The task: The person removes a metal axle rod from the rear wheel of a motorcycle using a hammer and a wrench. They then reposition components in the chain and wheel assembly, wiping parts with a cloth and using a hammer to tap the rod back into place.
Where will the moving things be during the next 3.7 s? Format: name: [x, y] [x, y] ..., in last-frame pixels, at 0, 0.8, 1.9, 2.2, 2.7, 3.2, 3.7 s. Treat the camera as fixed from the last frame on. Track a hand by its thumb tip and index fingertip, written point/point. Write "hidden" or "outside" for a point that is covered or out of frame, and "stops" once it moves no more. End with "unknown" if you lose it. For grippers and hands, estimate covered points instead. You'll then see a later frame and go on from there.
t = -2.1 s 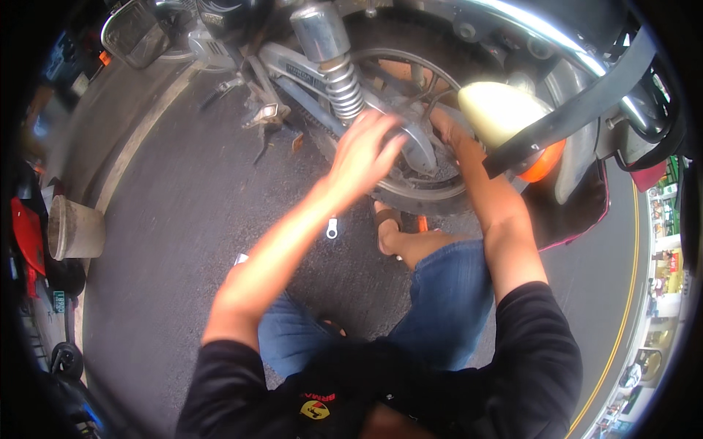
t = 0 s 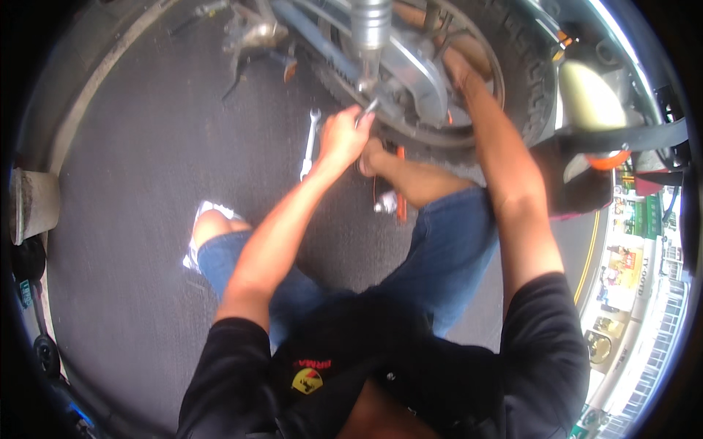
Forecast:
hammer with orange handle: [401, 192] [394, 165] [295, 178] [320, 194] [340, 163] [348, 155] [340, 160]
left hand: [369, 115]/[362, 121] [400, 186]/[393, 171] [314, 196]/[307, 187] [342, 184]/[337, 176] [350, 157]/[349, 155] [356, 155]/[355, 163] [350, 151]/[352, 150]

